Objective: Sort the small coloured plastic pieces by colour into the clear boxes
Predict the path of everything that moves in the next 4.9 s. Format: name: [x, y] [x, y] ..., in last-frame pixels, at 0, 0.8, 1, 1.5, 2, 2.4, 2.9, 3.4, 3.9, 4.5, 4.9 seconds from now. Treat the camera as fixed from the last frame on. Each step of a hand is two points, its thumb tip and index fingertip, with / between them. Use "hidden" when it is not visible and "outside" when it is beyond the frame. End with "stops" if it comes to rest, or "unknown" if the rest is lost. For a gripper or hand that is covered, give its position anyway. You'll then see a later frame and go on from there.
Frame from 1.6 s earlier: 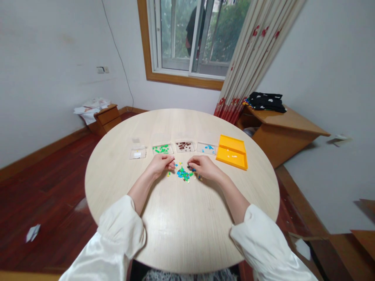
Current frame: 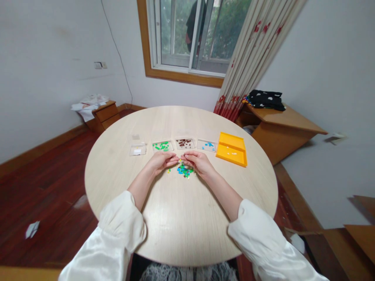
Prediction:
small brown plastic piece: hidden [178, 156] [183, 150] [188, 136] hidden hidden hidden hidden hidden hidden hidden
small brown plastic pieces: hidden hidden hidden hidden hidden [169, 154] [165, 155] [164, 155] [167, 155] [177, 145] [187, 137]
left hand: [174, 155]/[175, 155] [172, 153]/[177, 153] [174, 158]/[176, 153] [172, 156]/[173, 153] [171, 154]/[173, 150] [168, 155]/[170, 149] [165, 152]/[166, 149] [165, 152]/[165, 148] [166, 152]/[165, 150] [168, 150]/[172, 147] [165, 150]/[169, 145]
right hand: [183, 156]/[184, 154] [180, 158]/[175, 159] [183, 151]/[180, 152] [187, 139]/[185, 140] [173, 155]/[168, 155] [173, 156]/[166, 156] [171, 156]/[164, 155] [171, 155]/[164, 157] [173, 157]/[166, 159] [179, 146]/[175, 148] [189, 138]/[184, 138]

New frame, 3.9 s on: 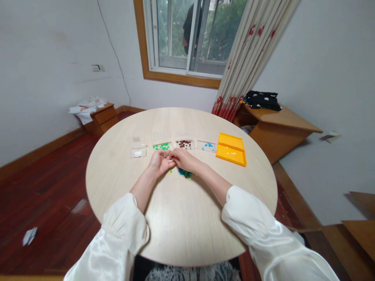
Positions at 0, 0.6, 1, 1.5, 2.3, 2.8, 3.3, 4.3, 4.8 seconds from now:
small brown plastic pieces: [168, 157] [177, 146] [187, 138] [189, 137] hidden hidden hidden hidden hidden
small brown plastic piece: hidden hidden hidden hidden [191, 160] [189, 138] hidden hidden hidden
small brown plastic piece: hidden hidden hidden hidden hidden hidden [197, 161] [190, 137] hidden
left hand: [167, 154]/[166, 152] [169, 152]/[173, 148] [166, 151]/[169, 146] [165, 151]/[167, 148] [170, 151]/[167, 156] [169, 150]/[168, 156] [168, 157]/[171, 158] [174, 163]/[175, 165] [173, 161]/[173, 164]
right hand: [174, 159]/[167, 161] [179, 148]/[175, 149] [189, 139]/[184, 139] [191, 139]/[186, 138] [193, 160]/[192, 162] [190, 139]/[186, 140] [201, 163]/[195, 162] [190, 139]/[187, 138] [198, 166]/[198, 167]

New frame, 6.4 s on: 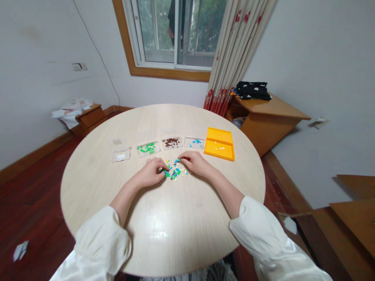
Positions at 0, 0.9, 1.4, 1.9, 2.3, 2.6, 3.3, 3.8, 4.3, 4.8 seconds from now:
small brown plastic pieces: [179, 159] [179, 157] [178, 158] [177, 160] [183, 155] [186, 151] [173, 164] [176, 157] [175, 137] [176, 134]
small brown plastic piece: hidden hidden hidden hidden hidden hidden [159, 165] [161, 166] [167, 137] [167, 139]
left hand: [163, 172]/[170, 173] [167, 170]/[168, 173] [165, 166]/[168, 169] [166, 168]/[167, 170] [165, 160]/[164, 159] [159, 154]/[157, 156] [157, 166]/[160, 166] [160, 166]/[162, 167] [166, 136]/[168, 138] [166, 140]/[169, 140]
right hand: [182, 161]/[176, 161] [180, 158]/[178, 155] [175, 172]/[172, 174] [176, 162]/[176, 166] [179, 151]/[184, 158] [183, 145]/[190, 154] [175, 164]/[173, 166] [177, 158]/[175, 160] [176, 136]/[174, 137] [176, 134]/[174, 134]

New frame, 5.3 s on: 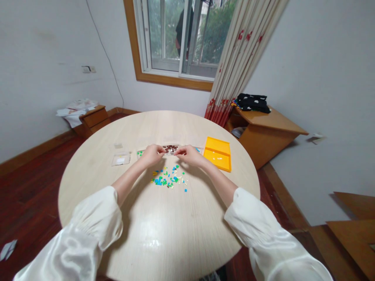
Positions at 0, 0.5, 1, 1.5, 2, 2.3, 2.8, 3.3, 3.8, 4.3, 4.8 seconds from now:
small brown plastic piece: hidden [175, 167] [178, 162] [175, 144] hidden hidden hidden hidden hidden hidden hidden
small green plastic piece: hidden hidden [176, 164] [176, 164] [176, 164] [175, 165] [167, 162] [140, 155] [142, 155] hidden hidden
left hand: [162, 154]/[165, 155] [165, 183]/[166, 184] [167, 186]/[168, 191] [162, 156]/[164, 158] [162, 150]/[161, 155] [138, 156]/[135, 165] [165, 165]/[168, 165] [140, 155]/[143, 157] [143, 154]/[141, 161] [155, 181]/[155, 181] [153, 178]/[155, 181]
right hand: [177, 156]/[174, 156] [177, 170]/[174, 171] [179, 162]/[177, 165] [176, 144]/[172, 144] [180, 160]/[176, 161] [178, 166]/[174, 168] [169, 163]/[167, 166] [162, 178]/[158, 178] [165, 169]/[162, 172] [168, 166]/[166, 169] [169, 171]/[163, 174]

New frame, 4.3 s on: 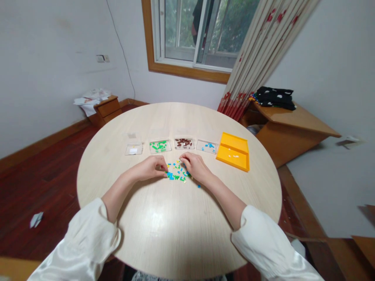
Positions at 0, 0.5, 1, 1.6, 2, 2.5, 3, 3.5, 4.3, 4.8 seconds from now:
small green plastic piece: [167, 171] [167, 168] [158, 147] [151, 145] hidden hidden hidden hidden hidden hidden
small green plastic piece: hidden [177, 165] [178, 166] [180, 161] [172, 142] hidden hidden hidden hidden hidden
small green plastic piece: hidden hidden hidden hidden hidden hidden [169, 176] [170, 168] [168, 162] [160, 149]
small green plastic piece: hidden hidden hidden hidden hidden hidden [177, 177] [178, 168] [176, 165] [174, 176]
left hand: [168, 174]/[167, 173] [166, 171]/[167, 173] [159, 149]/[159, 151] [151, 148]/[151, 154] [150, 153]/[146, 159] [155, 156]/[155, 160] [170, 179]/[170, 178] [170, 171]/[170, 172] [169, 163]/[167, 165] [161, 151]/[162, 151]
right hand: [181, 160]/[179, 162] [182, 165]/[176, 167] [181, 167]/[176, 169] [183, 164]/[177, 163] [173, 144]/[171, 144] [173, 159]/[170, 160] [178, 179]/[175, 177] [179, 169]/[177, 170] [176, 168]/[174, 171] [175, 177]/[173, 178]

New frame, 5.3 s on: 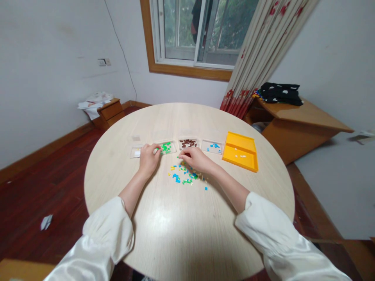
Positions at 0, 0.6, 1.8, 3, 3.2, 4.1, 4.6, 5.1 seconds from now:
small green plastic piece: [179, 156] [175, 149] hidden hidden hidden hidden hidden hidden
small green plastic piece: hidden hidden [176, 175] [166, 145] hidden hidden hidden hidden
small green plastic piece: hidden hidden hidden hidden [180, 162] [169, 149] [160, 146] hidden
small green plastic piece: hidden hidden hidden hidden [184, 168] [185, 166] [172, 143] hidden
left hand: [160, 149]/[161, 150] [171, 159]/[168, 164] [175, 177]/[177, 179] [167, 147]/[168, 148] [179, 162]/[179, 163] [169, 151]/[171, 152] [160, 148]/[162, 148] [170, 151]/[167, 157]
right hand: [179, 157]/[178, 161] [177, 152]/[174, 154] [186, 170]/[186, 169] [181, 154]/[175, 156] [188, 168]/[182, 171] [187, 166]/[184, 170] [173, 145]/[170, 147] [186, 156]/[181, 158]

